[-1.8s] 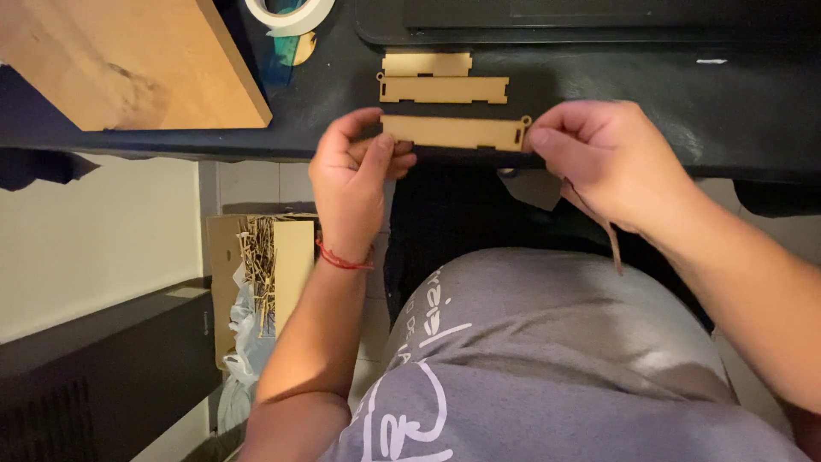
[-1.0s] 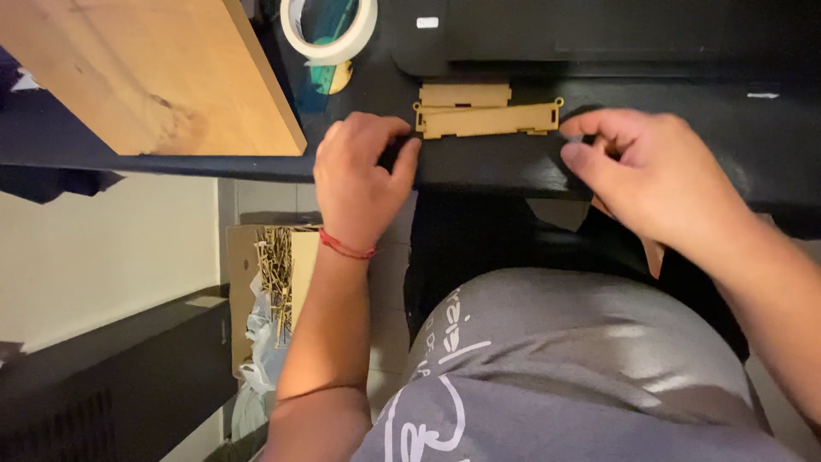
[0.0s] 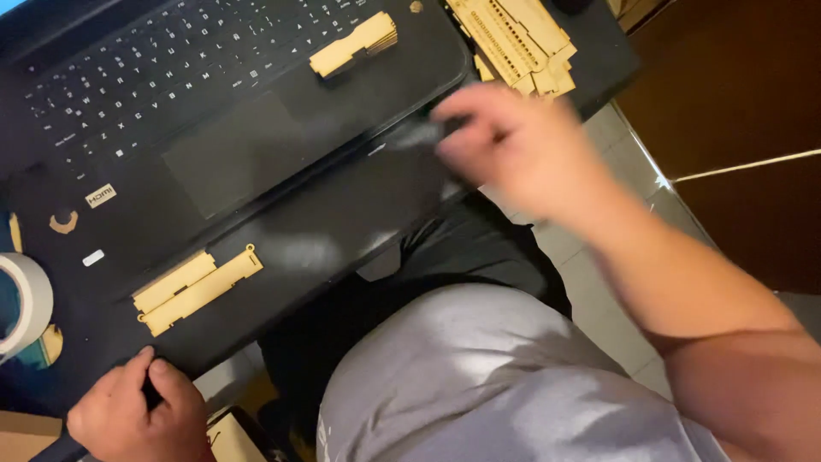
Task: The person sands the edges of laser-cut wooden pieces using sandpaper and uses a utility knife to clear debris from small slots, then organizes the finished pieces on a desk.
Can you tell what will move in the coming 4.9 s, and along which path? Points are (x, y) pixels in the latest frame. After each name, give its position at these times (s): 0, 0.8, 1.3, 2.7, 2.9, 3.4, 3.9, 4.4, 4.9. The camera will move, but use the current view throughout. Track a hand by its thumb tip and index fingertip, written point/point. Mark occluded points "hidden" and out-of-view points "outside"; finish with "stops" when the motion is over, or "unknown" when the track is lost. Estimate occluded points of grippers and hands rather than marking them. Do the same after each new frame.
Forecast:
reddish-brown sandpaper: (496, 218) (605, 114) (610, 103) (508, 228) (478, 214) (464, 227) (510, 223) (531, 229) (557, 237)
short notched wooden strip: (539, 26) outside (538, 13) (418, 230) (386, 266) (233, 270) (99, 194) (103, 181) (103, 181)
wooden panel with rows of square slots: (503, 36) (503, 36) (503, 36) (503, 36) (503, 36) (503, 36) (503, 36) (503, 36) (495, 18)
left hand: (137, 365)/(148, 351) (121, 366)/(124, 338) (126, 374)/(125, 349) (411, 252)/(380, 238) (369, 298)/(361, 275) (230, 308)/(205, 287) (66, 238)/(41, 183) (73, 260)/(57, 250) (195, 317)/(171, 289)
right hand: (444, 148)/(438, 120) (556, 21)/(571, 31) (565, 24)/(575, 41) (458, 214)/(474, 207) (431, 241)/(438, 234) (424, 252)/(406, 216) (488, 227)/(474, 218) (535, 83)/(575, 12) (495, 64)/outside

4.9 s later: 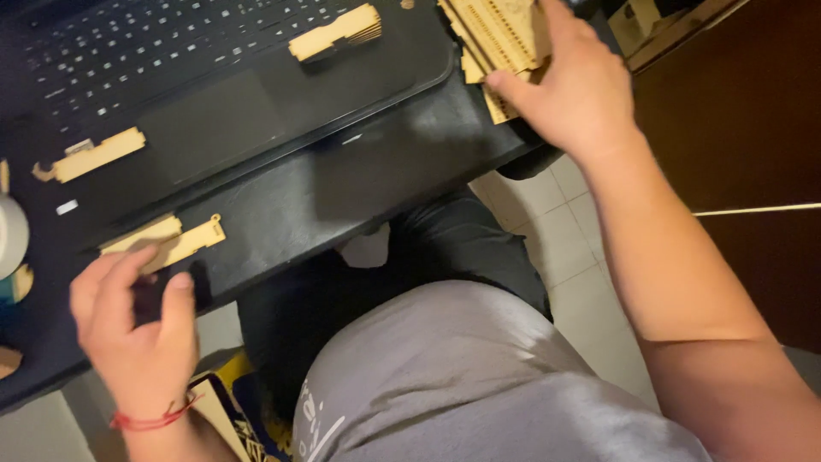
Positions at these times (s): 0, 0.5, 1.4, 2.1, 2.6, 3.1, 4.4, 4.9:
reddish-brown sandpaper: (538, 255) (565, 268) (465, 115) (426, 135) (434, 133) stops
wooden panel with rows of square slots: (500, 33) (409, 275) (221, 290) (161, 261) (164, 254) (186, 248) (193, 245) (198, 264)
left hand: (177, 280)/(158, 251) (354, 311)/(335, 255) (179, 313)/(192, 320) (124, 283)/(130, 309) (120, 271)/(129, 286) (143, 259)/(155, 281) (160, 272)/(177, 272) (154, 284)/(157, 296)
right hand: (495, 78)/outside (478, 272)/(425, 222) (356, 152)/(371, 153) (398, 176)/(399, 176) (409, 120)/(410, 127) outside unknown

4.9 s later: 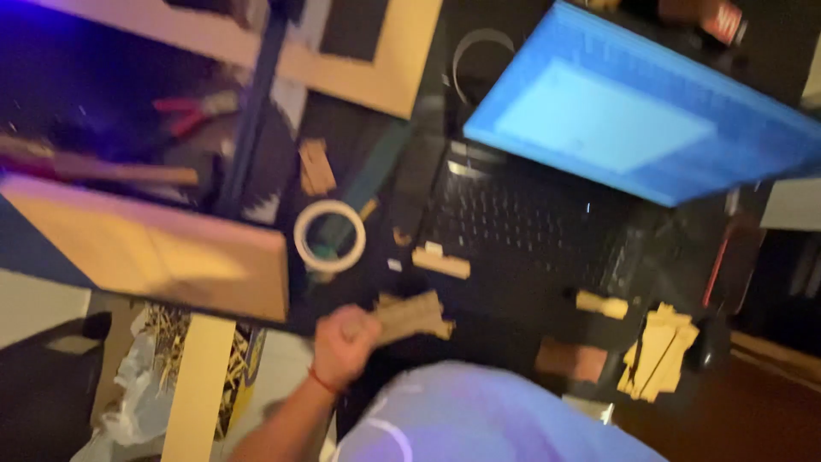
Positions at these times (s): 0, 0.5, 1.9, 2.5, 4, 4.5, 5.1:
wooden panel with rows of square slots: (400, 318) (407, 335) (519, 385) (508, 392) (521, 403) (513, 386) (519, 388)
yellow utility knife: hidden outside (575, 403) outside (571, 392) (567, 406) (565, 404)
left hand: (378, 321)/(368, 323) (388, 339)/(390, 325) (494, 393)/(494, 381) (490, 394)/(487, 393) (499, 396)/(461, 397) (491, 381)/(458, 400) (494, 380)/(458, 397)

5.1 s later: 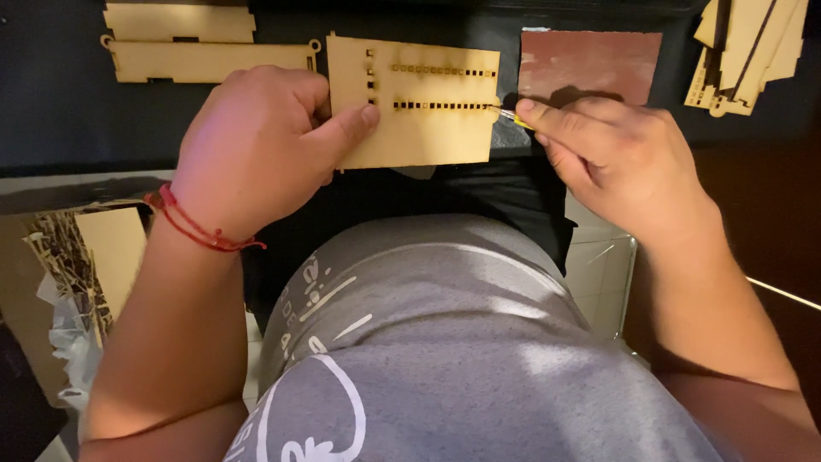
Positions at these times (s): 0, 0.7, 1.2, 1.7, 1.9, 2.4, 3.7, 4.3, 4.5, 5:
yellow utility knife: (526, 123) (531, 92) (507, 91) (508, 91) (499, 92) (502, 92) (486, 86) (491, 84) (477, 87) (480, 89)
left hand: (368, 110)/(291, 151) (372, 113)/(282, 144) (372, 113)/(293, 152) (374, 117)/(303, 154) (376, 116)/(309, 153) (377, 117)/(309, 153) (378, 116)/(319, 144) (386, 119)/(318, 149) (384, 120)/(323, 145) (389, 120)/(325, 144)
right hand: (553, 131)/(527, 107) (562, 97)/(531, 75) (536, 97)/(507, 76) (535, 96)/(506, 75) (527, 93)/(499, 75) (528, 95)/(499, 74) (514, 89)/(481, 65) (518, 90)/(487, 68) (507, 89)/(475, 71) (510, 94)/(479, 71)

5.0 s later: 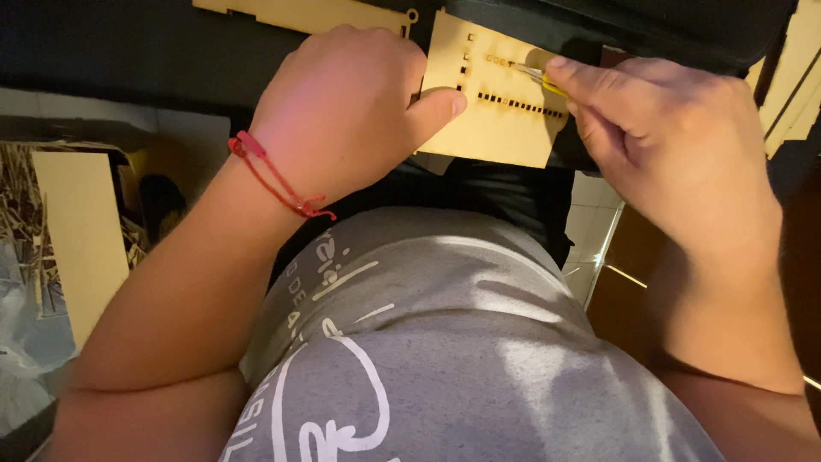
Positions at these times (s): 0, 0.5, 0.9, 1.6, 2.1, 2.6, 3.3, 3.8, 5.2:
yellow utility knife: (553, 85) (543, 79) (540, 76) (541, 78) (542, 81) (550, 76) (533, 73) (561, 113) (560, 83)
right hand: (582, 96)/(558, 67) (571, 87)/(547, 63) (569, 85)/(544, 60) (565, 86)/(545, 60) (570, 89)/(545, 63) (578, 87)/(554, 54) (571, 87)/(535, 52) (593, 124)/(568, 97) (586, 91)/(564, 65)

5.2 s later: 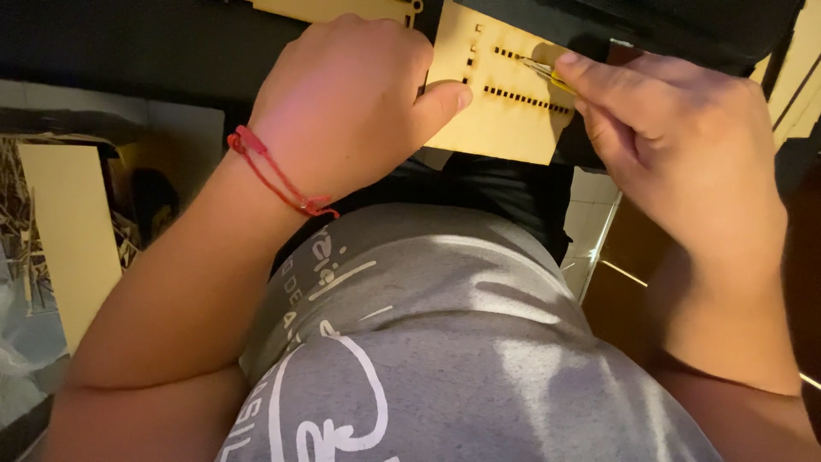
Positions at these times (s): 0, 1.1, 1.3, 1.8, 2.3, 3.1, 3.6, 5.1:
wooden panel with rows of square slots: (500, 85) (500, 82) (501, 83) (499, 83) (510, 80) (495, 53) (492, 53) outside
yellow utility knife: (562, 81) (576, 82) (577, 79) (553, 67) (690, 98) (583, 58) (590, 48) (666, 35)
left hand: (460, 95)/(386, 106) (461, 91)/(388, 99) (461, 92)/(384, 102) (459, 92)/(383, 102) (461, 82)/(381, 104) (446, 55)/(367, 84) (447, 53)/(372, 82) outside/(337, 5)
right hand: (588, 90)/(567, 63) (596, 87)/(575, 60) (603, 87)/(578, 54) (593, 84)/(555, 49) (687, 118)/(694, 79) (604, 75)/(582, 34) (613, 65)/(599, 25) (669, 49)/(686, 24)

